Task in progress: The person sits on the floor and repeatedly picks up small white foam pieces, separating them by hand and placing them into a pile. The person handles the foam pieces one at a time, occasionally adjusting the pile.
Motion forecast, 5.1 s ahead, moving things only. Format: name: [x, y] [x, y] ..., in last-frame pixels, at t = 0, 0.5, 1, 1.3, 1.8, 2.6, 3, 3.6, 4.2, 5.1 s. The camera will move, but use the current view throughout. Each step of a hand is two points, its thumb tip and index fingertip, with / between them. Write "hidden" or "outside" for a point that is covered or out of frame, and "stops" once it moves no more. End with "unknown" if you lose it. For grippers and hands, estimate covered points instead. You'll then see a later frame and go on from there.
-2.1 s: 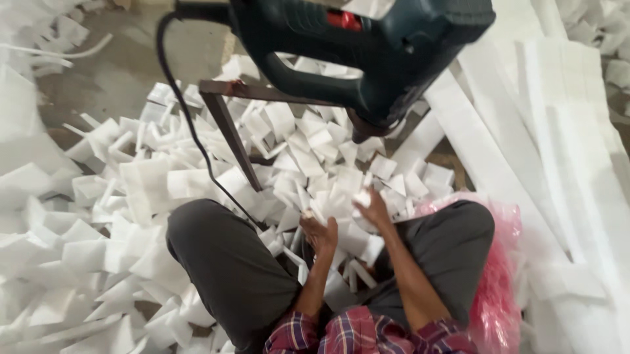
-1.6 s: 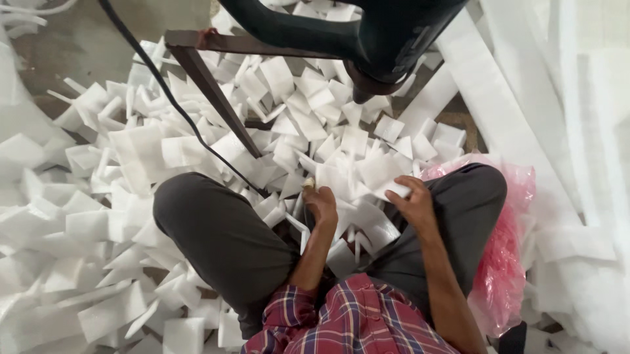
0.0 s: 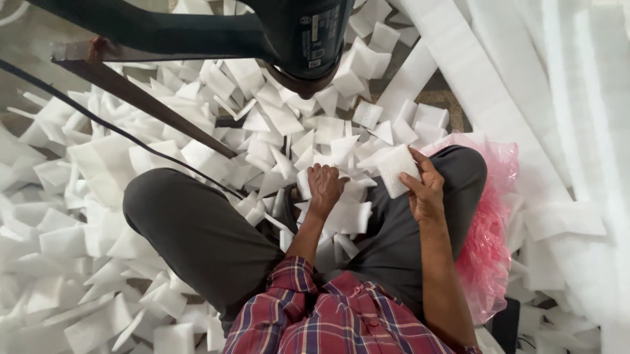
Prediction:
folded white foam corner piece: [398, 170] [398, 166] [395, 169] [398, 167] [398, 202] [361, 212] [359, 210] [374, 226] [362, 209] [358, 214]
left hand: [347, 180]/[335, 177] [361, 217]/[341, 205] [346, 166]/[346, 144] [341, 199]/[345, 190] [322, 220]/[331, 215] [329, 236]/[328, 216] [344, 235]/[332, 229] [326, 230]/[321, 209] [330, 224]/[316, 196] [335, 227]/[324, 195]
right hand: [401, 175]/[408, 149] [403, 172]/[410, 146] [401, 173]/[407, 149] [402, 175]/[411, 146] [402, 208]/[414, 171] [364, 223]/[385, 183] [392, 214]/[385, 200] [390, 211]/[389, 190] [372, 215]/[383, 202] [358, 218]/[370, 184]

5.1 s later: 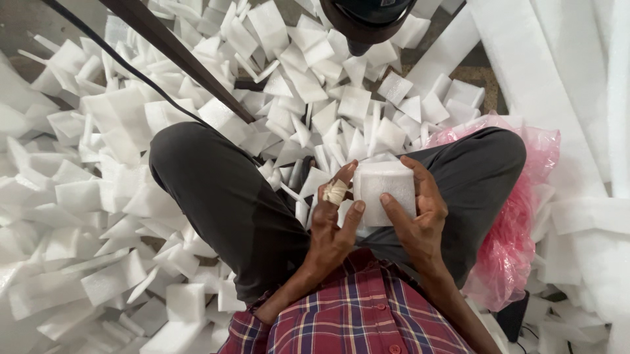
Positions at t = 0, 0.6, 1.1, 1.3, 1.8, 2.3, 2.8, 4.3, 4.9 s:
folded white foam corner piece: [386, 193] [382, 184] [379, 173] [379, 166] [383, 86] [380, 138] [377, 184] [393, 201] [394, 206]
small white foam triangle: [356, 189] [355, 183] [352, 172] [351, 165] [356, 89] [357, 140] [357, 182] [371, 188] [366, 191]
left hand: [359, 204]/[351, 169] [322, 193]/[346, 154] [300, 181]/[345, 144] [297, 175]/[343, 135] [290, 91]/[362, 75] [332, 137]/[348, 113] [343, 183]/[346, 159] [131, 6]/outside outside
right hand: [385, 196]/[403, 161] [382, 185]/[399, 148] [377, 173]/[393, 137] [377, 167]/[392, 132] [385, 82]/[398, 43] [371, 139]/[394, 102] [367, 185]/[383, 155] [407, 209]/[413, 180] [405, 210]/[415, 177]

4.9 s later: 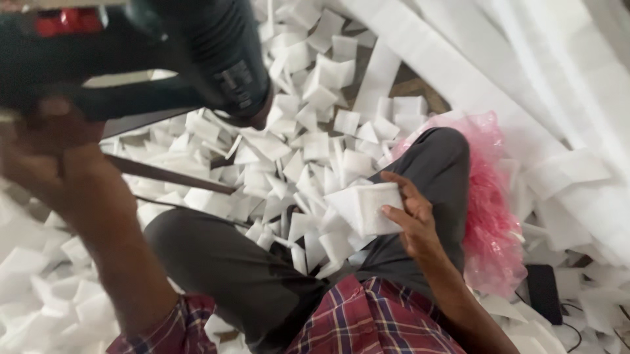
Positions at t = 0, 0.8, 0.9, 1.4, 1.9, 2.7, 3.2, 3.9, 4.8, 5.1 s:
folded white foam corner piece: [374, 208] [348, 202] [346, 198] [361, 198] [353, 198] [340, 183] [301, 133] [338, 200] [290, 140] [288, 140]
small white foam triangle: [344, 204] [315, 192] [314, 196] [329, 196] [326, 198] [315, 192] [279, 139] [322, 205] [269, 148] [268, 149]
left hand: [71, 124]/[48, 108] [318, 210]/[310, 184] [324, 214]/[307, 184] [338, 214]/[317, 184] [328, 210]/[318, 183] [290, 208]/[304, 174] [286, 143]/[264, 112] [343, 226]/[311, 190] [296, 179]/[260, 158] [297, 179]/[262, 157]
right hand: [384, 209]/[384, 176] [355, 240]/[353, 211] [358, 234]/[355, 203] [359, 201]/[368, 164] [351, 199]/[357, 166] [341, 181]/[339, 154] [288, 118]/[288, 87] [334, 199]/[333, 177] [308, 162]/[295, 166] [309, 159]/[296, 164]

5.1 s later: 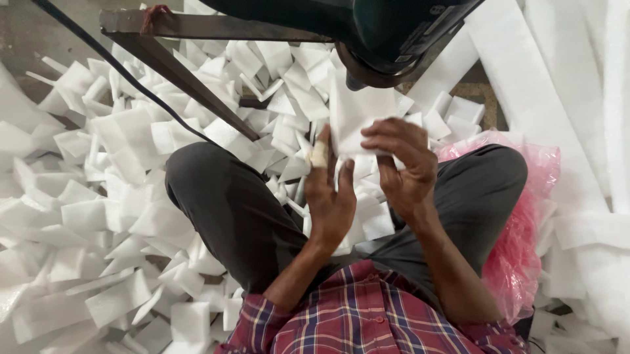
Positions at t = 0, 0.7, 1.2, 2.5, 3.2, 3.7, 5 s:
folded white foam corner piece: [362, 116] [360, 187] [381, 165] hidden hidden hidden hidden
small white foam triangle: [334, 116] [335, 175] [346, 132] hidden hidden hidden hidden
left hand: [351, 159]/[324, 122] [337, 186]/[330, 165] [353, 156]/[345, 137] [326, 185]/[336, 183] [326, 179]/[335, 179] [300, 180]/[304, 175] [322, 185]/[316, 175]
right hand: [374, 144]/[365, 145] [380, 222]/[370, 210] [385, 144]/[389, 129] [431, 82]/[431, 41] unknown

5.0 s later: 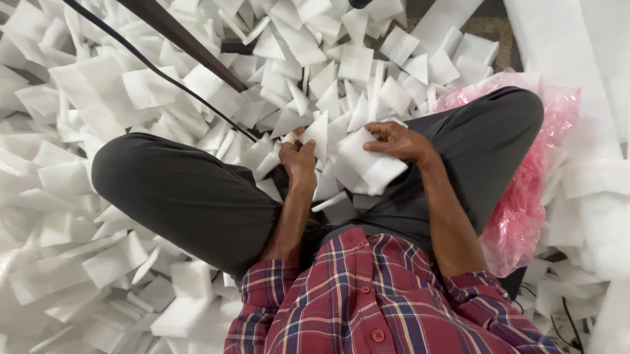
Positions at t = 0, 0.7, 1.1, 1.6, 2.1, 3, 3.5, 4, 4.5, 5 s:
folded white foam corner piece: [370, 160] [412, 160] [430, 137] [430, 135] [393, 150] [403, 157] [391, 158] [385, 153] [385, 116] [379, 52]
small white foam triangle: [316, 137] [335, 135] [371, 136] [362, 125] [363, 144] [371, 150] [361, 151] [356, 153] [353, 112] [347, 49]
left hand: [313, 142]/[306, 131] [329, 130]/[332, 124] [352, 137]/[356, 125] [349, 131]/[347, 119] [369, 157]/[357, 136] [376, 172]/[367, 131] [368, 176]/[357, 124] [324, 169]/[348, 125] [299, 125]/[344, 74] [309, 50]/[340, 8]
right hand: [365, 147]/[362, 134] [404, 145]/[399, 135] [443, 130]/[448, 117] [451, 157]/[443, 133] [392, 168]/[400, 161] [411, 173]/[437, 135] [397, 173]/[415, 133] [392, 164]/[406, 124] [395, 119]/[405, 77] [384, 44]/[400, 3]

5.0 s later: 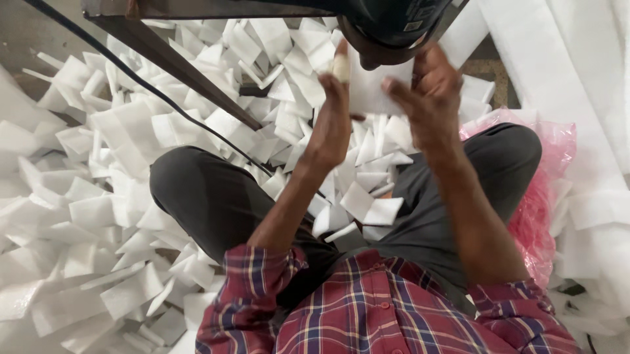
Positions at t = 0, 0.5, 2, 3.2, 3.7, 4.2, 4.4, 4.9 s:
folded white foam corner piece: [380, 88] [373, 176] [384, 181] [388, 193] [384, 203] [387, 213] [386, 211] [388, 217]
small white foam triangle: [351, 87] [353, 176] [351, 184] [359, 188] [356, 202] hidden hidden hidden
left hand: [318, 89]/[345, 53] [332, 181]/[346, 158] [344, 185]/[347, 164] [363, 195]/[353, 165] [356, 193]/[357, 184] [357, 202]/[358, 197] [357, 202]/[357, 195] [360, 210]/[367, 197]
right hand: [384, 82]/[396, 48] [373, 177]/[383, 149] [392, 215]/[394, 198] [391, 188]/[399, 169] [384, 200]/[390, 180] [373, 212]/[377, 193] [371, 206]/[377, 191] [371, 210]/[372, 200]

